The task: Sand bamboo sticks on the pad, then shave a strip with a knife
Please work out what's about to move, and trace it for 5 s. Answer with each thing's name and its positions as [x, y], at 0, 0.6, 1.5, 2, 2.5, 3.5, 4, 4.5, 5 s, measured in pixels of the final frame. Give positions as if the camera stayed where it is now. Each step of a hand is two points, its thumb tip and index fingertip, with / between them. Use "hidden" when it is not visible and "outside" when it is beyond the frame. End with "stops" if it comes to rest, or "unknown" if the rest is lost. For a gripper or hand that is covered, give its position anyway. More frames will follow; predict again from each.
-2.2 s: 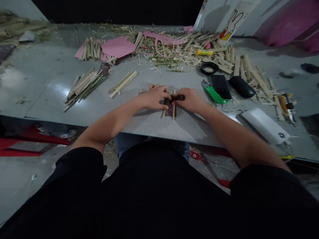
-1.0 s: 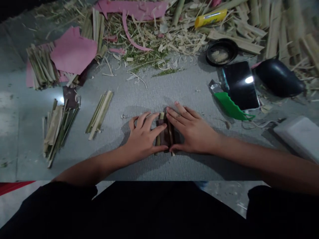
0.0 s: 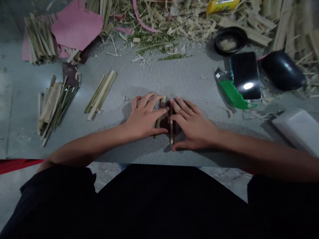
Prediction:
thin pale bamboo stick: [171, 124] [172, 126] [171, 128] [172, 120] [171, 124] [174, 111] [176, 111] [172, 130] [171, 129]
right hand: [169, 149]/[165, 118] [168, 145]/[165, 111] [165, 153]/[167, 123] [166, 145]/[167, 117] [167, 143]/[168, 114] [169, 138]/[170, 111] [169, 139]/[171, 111] [170, 149]/[170, 123] [170, 146]/[169, 120]

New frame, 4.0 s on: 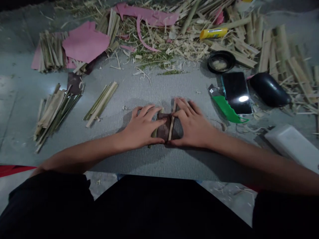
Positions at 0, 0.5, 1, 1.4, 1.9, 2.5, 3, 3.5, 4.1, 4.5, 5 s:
thin pale bamboo stick: [172, 121] [168, 140] [168, 139] [168, 130] [166, 135] [171, 123] [169, 126] [166, 139] [166, 137] [166, 124] [166, 126]
green bamboo strip: [156, 127] [157, 128] [156, 128] [156, 126] [156, 125] [153, 122] stops
right hand: [165, 149]/[168, 122] [166, 160]/[166, 133] [166, 157]/[166, 130] [165, 152]/[165, 125] [164, 151]/[164, 123] [165, 147]/[166, 119] [163, 150]/[164, 123] [163, 154]/[164, 127] [163, 154]/[164, 127] [167, 144]/[165, 115] [173, 123]/[169, 99]

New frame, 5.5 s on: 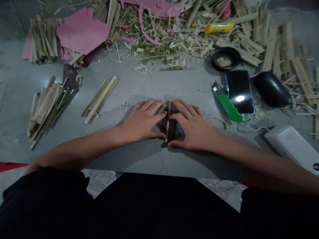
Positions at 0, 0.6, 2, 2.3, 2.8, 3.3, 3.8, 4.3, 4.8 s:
thin pale bamboo stick: [168, 121] [168, 123] [169, 139] [170, 135] [170, 135] [174, 123] [174, 124] [169, 137] [172, 124]
right hand: [166, 143]/[167, 118] [163, 146]/[165, 119] [167, 155]/[169, 129] [166, 152]/[170, 128] [166, 151]/[170, 127] [166, 150]/[171, 126] [166, 150]/[170, 126] stops

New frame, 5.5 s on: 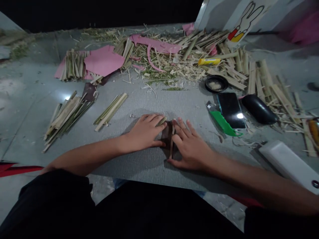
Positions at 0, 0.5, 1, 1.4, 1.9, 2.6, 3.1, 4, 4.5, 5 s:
thin pale bamboo stick: [172, 141] [176, 127] [174, 130] [173, 132] [174, 126] [177, 122] [171, 134] [172, 128] [172, 127] [169, 133]
right hand: [167, 156]/[172, 136] [169, 148]/[173, 130] [171, 146]/[173, 128] [169, 147]/[171, 130] [168, 150]/[170, 133] [170, 145]/[171, 129] [168, 150]/[170, 133] [168, 148]/[170, 132] [166, 150]/[168, 134] [165, 150]/[167, 135]

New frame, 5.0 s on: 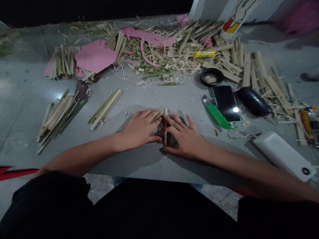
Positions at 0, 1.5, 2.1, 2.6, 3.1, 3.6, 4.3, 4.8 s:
thin pale bamboo stick: [166, 128] [168, 129] [169, 134] [170, 134] [169, 138] [171, 136] [171, 142] [174, 136]
dark brown sandpaper pad: [164, 130] [164, 130] [164, 130] [164, 130] [164, 130] [164, 132] [164, 136] [164, 137]
left hand: [160, 138]/[160, 119] [161, 138]/[161, 118] [160, 137]/[161, 119] [158, 137]/[161, 119] [158, 136]/[161, 119] [159, 141]/[163, 122] [158, 143]/[165, 125] [159, 143]/[165, 125]
right hand: [163, 145]/[163, 131] [168, 133]/[165, 122] [170, 134]/[166, 128] [172, 134]/[168, 138] [172, 137]/[168, 141] [174, 136]/[169, 141] [174, 137]/[172, 141] [176, 136]/[173, 139]

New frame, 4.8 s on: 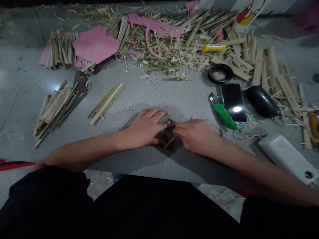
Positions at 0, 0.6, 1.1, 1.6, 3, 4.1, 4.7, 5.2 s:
thin pale bamboo stick: [177, 135] [175, 138] [173, 143] [175, 141] [175, 141] [183, 120] [177, 113] [170, 106]
green bamboo strip: [157, 123] [156, 124] [157, 124] [156, 124] [156, 123] [157, 118] [156, 116] [150, 114]
dark brown sandpaper pad: [168, 136] [169, 136] [168, 136] [168, 135] [169, 135] [168, 126] [169, 129] [169, 129]
left hand: [161, 141]/[168, 123] [162, 138]/[168, 123] [162, 139]/[168, 123] [162, 140]/[169, 124] [161, 141]/[169, 124] [162, 122]/[163, 114] [155, 122]/[157, 118] [155, 119]/[158, 115]
right hand: [180, 135]/[176, 139] [179, 137]/[174, 141] [177, 140]/[172, 144] [178, 135]/[175, 140] [177, 139]/[173, 145] [191, 116]/[189, 117] [170, 124]/[177, 108] [173, 123]/[176, 114]

